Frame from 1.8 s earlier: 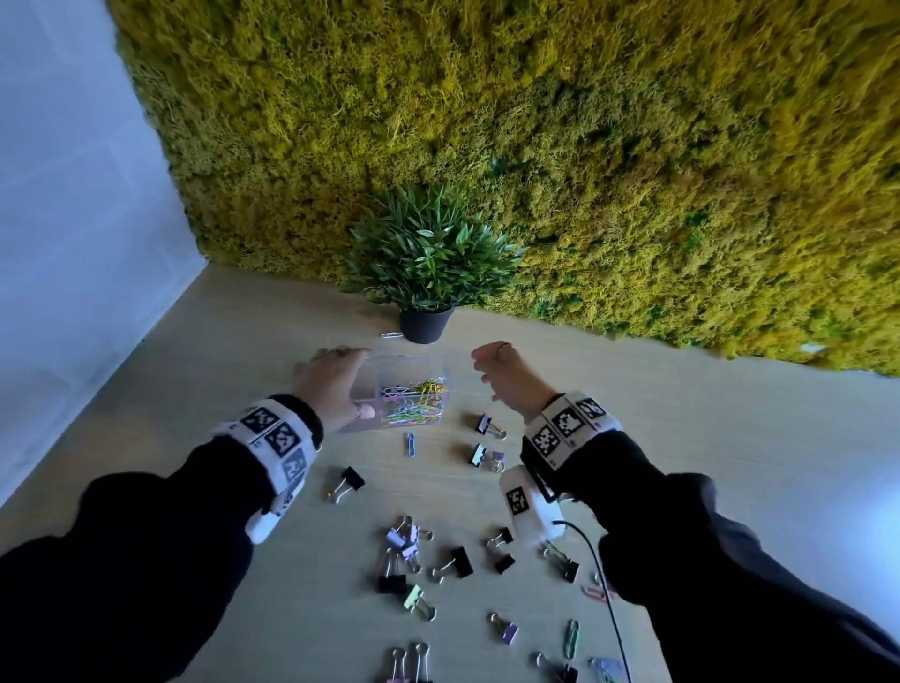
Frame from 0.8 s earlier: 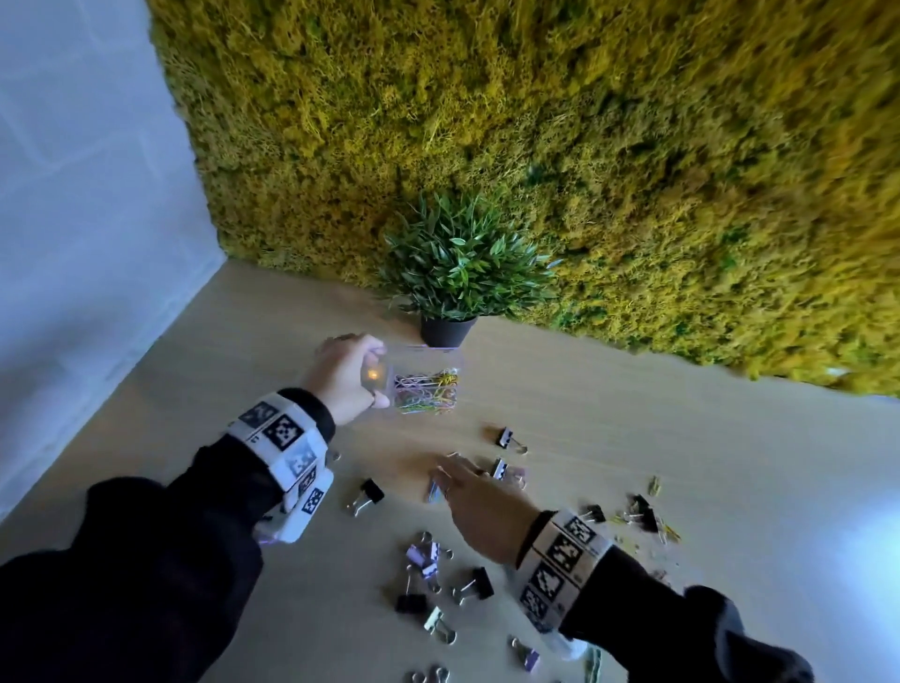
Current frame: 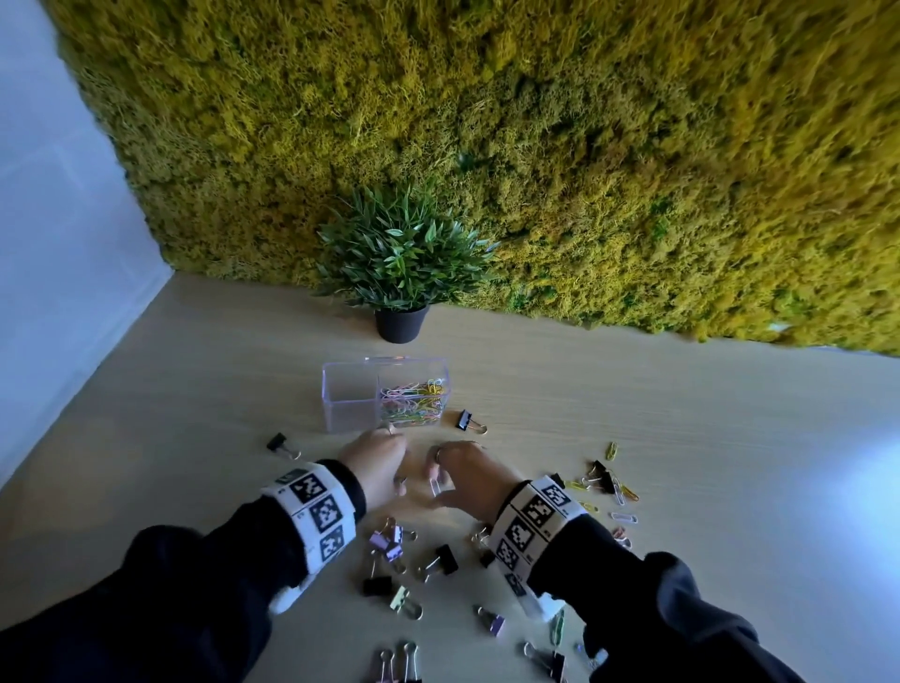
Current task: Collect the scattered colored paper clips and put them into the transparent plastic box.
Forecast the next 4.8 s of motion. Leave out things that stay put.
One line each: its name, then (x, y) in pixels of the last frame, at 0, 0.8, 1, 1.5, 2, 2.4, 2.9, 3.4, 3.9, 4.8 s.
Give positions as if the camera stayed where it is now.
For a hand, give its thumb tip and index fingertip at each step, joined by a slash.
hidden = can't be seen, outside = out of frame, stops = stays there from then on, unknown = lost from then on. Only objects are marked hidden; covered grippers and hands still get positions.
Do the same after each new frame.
left hand: (398, 481)/(398, 457) (387, 363)/(402, 358) (387, 376)/(405, 378) (593, 495)/(584, 455) (570, 496)/(577, 485) (569, 505)/(574, 493) (563, 517)/(562, 522) (606, 584)/(583, 566) (573, 554)/(561, 547) (376, 346)/(400, 377)
right hand: (433, 496)/(429, 479) (569, 369)/(556, 368) (626, 393)/(611, 395) (638, 481)/(608, 440) (614, 515)/(613, 496) (616, 517)/(619, 517) (636, 538)/(651, 539) (677, 519)/(688, 532) (639, 494)/(666, 509) (445, 352)/(426, 360)

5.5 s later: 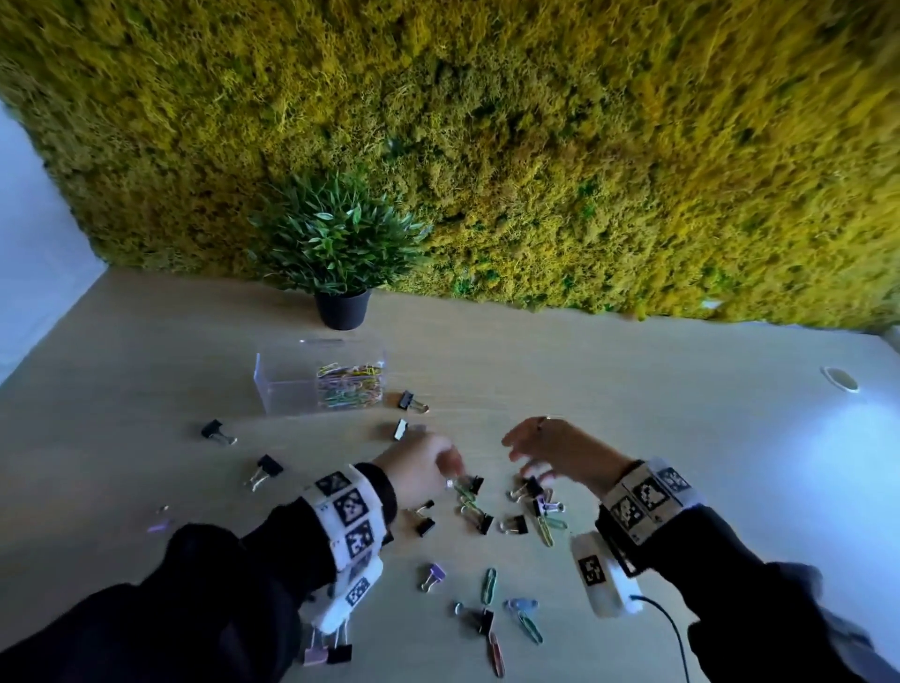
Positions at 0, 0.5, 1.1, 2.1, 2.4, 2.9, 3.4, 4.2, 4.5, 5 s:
left hand: (442, 469)/(464, 475) (471, 496)/(478, 479) (463, 494)/(473, 482) (469, 501)/(475, 495) (468, 462)/(456, 453) (484, 463)/(467, 481) (499, 579)/(508, 562) (483, 545)/(473, 552) (353, 368)/(344, 382) (311, 335)/(328, 344)
right hand: (515, 447)/(502, 449) (533, 527)/(523, 497) (539, 530)/(541, 493) (558, 468)/(561, 470) (554, 505)/(556, 500) (563, 502)/(566, 504) (531, 532)/(553, 528) (550, 473)/(569, 477) (464, 374)/(481, 383) (388, 354)/(375, 348)

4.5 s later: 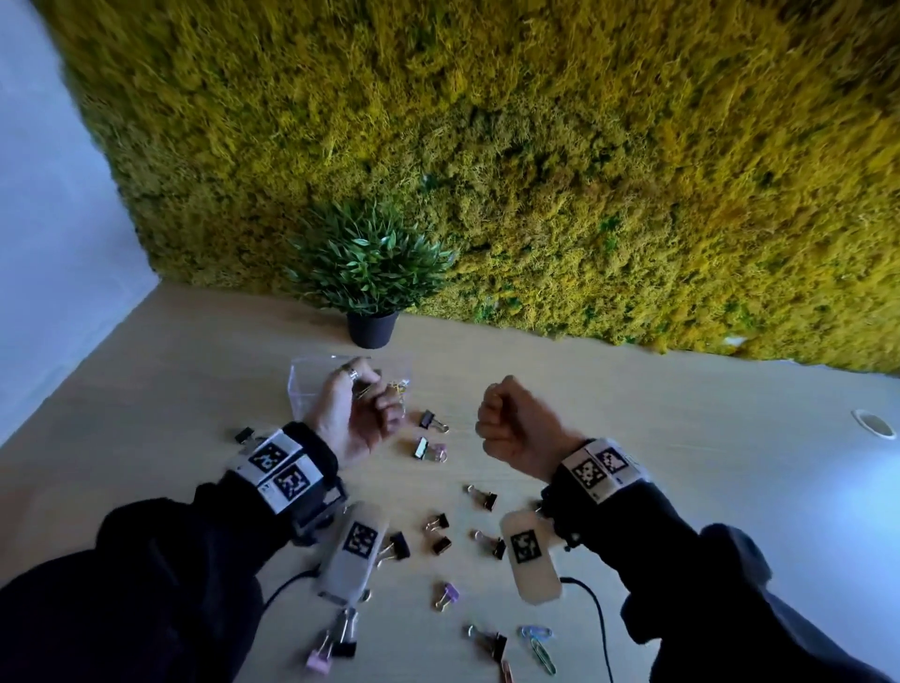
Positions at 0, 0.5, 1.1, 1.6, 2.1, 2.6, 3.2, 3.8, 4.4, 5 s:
black binder clip: (245, 437) (245, 437) (245, 437) (245, 437) (245, 437) (245, 437) (245, 437) (316, 458) (348, 458) (348, 458)
large black binder clip: (291, 478) (291, 478) (291, 478) (291, 478) (291, 478) (291, 478) (296, 483) (301, 489) (315, 532) (315, 532)
black binder clip: (494, 644) (494, 644) (494, 644) (494, 644) (480, 586) (470, 579) stops
left hand: (381, 382)/(372, 395) (341, 350)/(357, 359) (341, 343)/(365, 349) (491, 645)/(517, 618) (494, 605)/(510, 570) (490, 668)/(495, 660) (338, 456)/(338, 469) (279, 478)/(304, 472) (225, 462)/(260, 456) (297, 333)/(342, 375)
right hand: (484, 394)/(500, 404) (412, 372)/(400, 365) (444, 332)/(421, 326) (542, 622)/(525, 586) (528, 613)/(523, 605) (534, 599)/(527, 602) (527, 450)/(541, 474) (517, 470)/(500, 466) (413, 420)/(408, 418) (423, 349)/(421, 365)

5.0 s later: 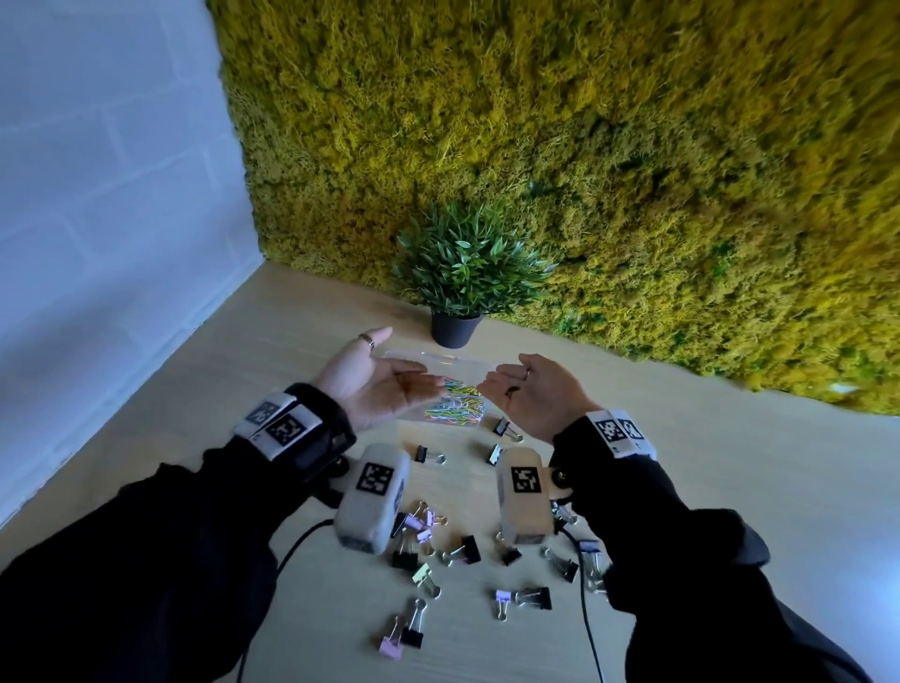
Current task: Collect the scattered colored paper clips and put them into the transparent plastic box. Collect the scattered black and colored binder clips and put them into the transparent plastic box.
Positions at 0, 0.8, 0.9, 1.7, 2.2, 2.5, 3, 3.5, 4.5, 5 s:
transparent plastic box: (437, 390) (437, 390) (437, 390) (437, 390) (437, 390) (439, 392) (388, 345) (465, 395) stops
shiny black binder clip: (495, 455) (495, 455) (495, 455) (495, 455) (494, 452) (503, 488) hidden hidden hidden hidden
purple binder clip: (502, 600) (502, 600) (502, 600) (502, 600) (493, 574) stops
handful of black binder clips: hidden hidden hidden hidden hidden hidden hidden hidden (511, 487) (549, 473)
left hand: (401, 329)/(438, 375) (333, 474)/(321, 437) (363, 487)/(352, 457) (402, 665)/(424, 561) (422, 394)/(432, 322) (420, 407)/(421, 353) (372, 375)/(364, 321) (452, 402)/(453, 353) (421, 515)/(427, 497) (426, 467)/(434, 456)
right hand: (516, 359)/(507, 373) (567, 515)/(570, 496) (541, 512)/(537, 504) (500, 613)/(488, 571) (483, 458)/(487, 423) (483, 483)/(474, 462) (420, 497)/(413, 458) (538, 471)/(534, 452) (495, 503)/(510, 481) (523, 486)/(543, 480)

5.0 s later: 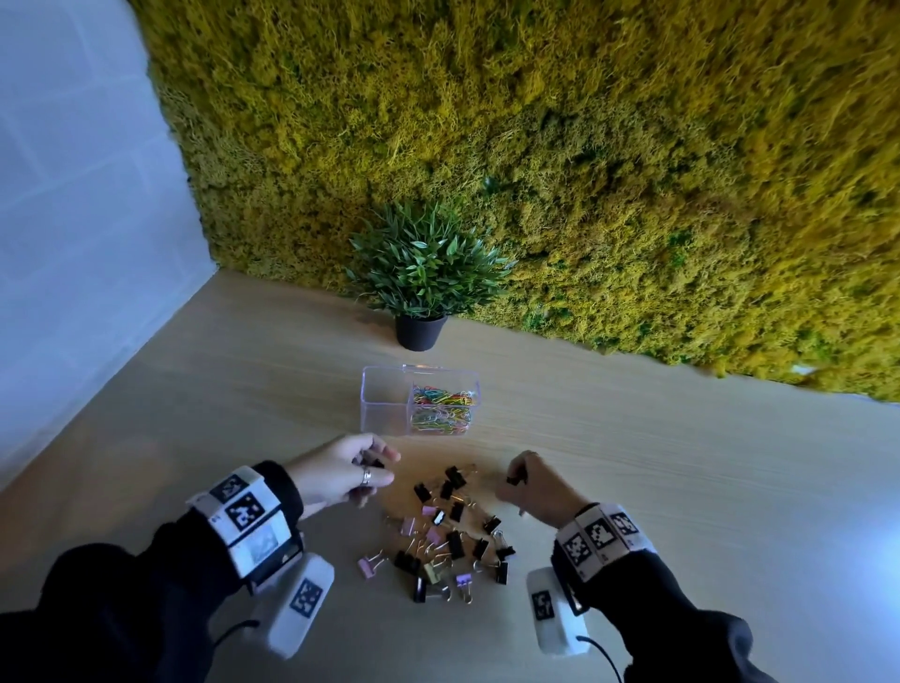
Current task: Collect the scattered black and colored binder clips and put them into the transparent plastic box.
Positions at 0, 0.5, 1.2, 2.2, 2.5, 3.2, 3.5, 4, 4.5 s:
pink binder clip: (368, 566) (368, 566) (368, 566) (368, 566) (368, 566) (368, 566) (368, 566) (387, 564) (403, 562)
handful of black binder clips: (517, 475) (541, 449) (526, 449) (481, 423) (438, 419) hidden hidden hidden hidden
handful of black binder clips: hidden hidden hidden hidden hidden hidden hidden (494, 540) (505, 519)
left hand: (389, 478)/(398, 465) (390, 437)/(413, 429) (372, 363)/(393, 370) (401, 436)/(393, 393) (404, 437)/(395, 397) (404, 437)/(394, 391) (400, 436)/(377, 406) (389, 558)/(401, 531) (393, 546)/(399, 529)
right hand: (492, 489)/(511, 482) (556, 447)/(529, 429) (517, 422)/(511, 430) (466, 407)/(453, 395) (424, 410)/(420, 403) (470, 380)/(447, 377) (483, 504)/(490, 456) (471, 577)/(471, 519) (503, 530)/(490, 516)

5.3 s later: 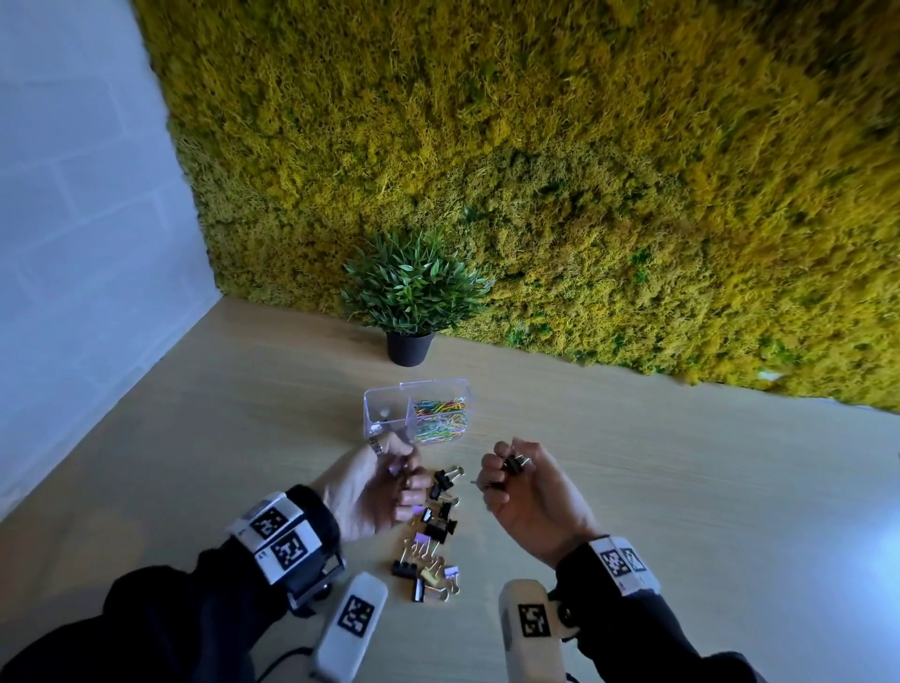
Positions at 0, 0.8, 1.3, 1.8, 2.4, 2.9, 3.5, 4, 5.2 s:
handful of black binder clips: (513, 465) (484, 478) (492, 475) (488, 461) (445, 447) hidden hidden hidden hidden
left hand: (417, 454)/(408, 463) (465, 471)/(460, 469) (378, 386)/(408, 391) (363, 390)/(368, 373) (394, 451)/(392, 418) (386, 452)/(390, 419) (433, 538)/(434, 493) (403, 530)/(413, 525) (426, 535)/(437, 513)
right hand: (508, 442)/(503, 452) (484, 448)/(480, 464) (510, 436)/(475, 447) (496, 438)/(467, 436) (445, 427)/(430, 424) (427, 407)/(417, 414) (479, 530)/(460, 464) (470, 520)/(461, 503) (494, 507)/(491, 496)

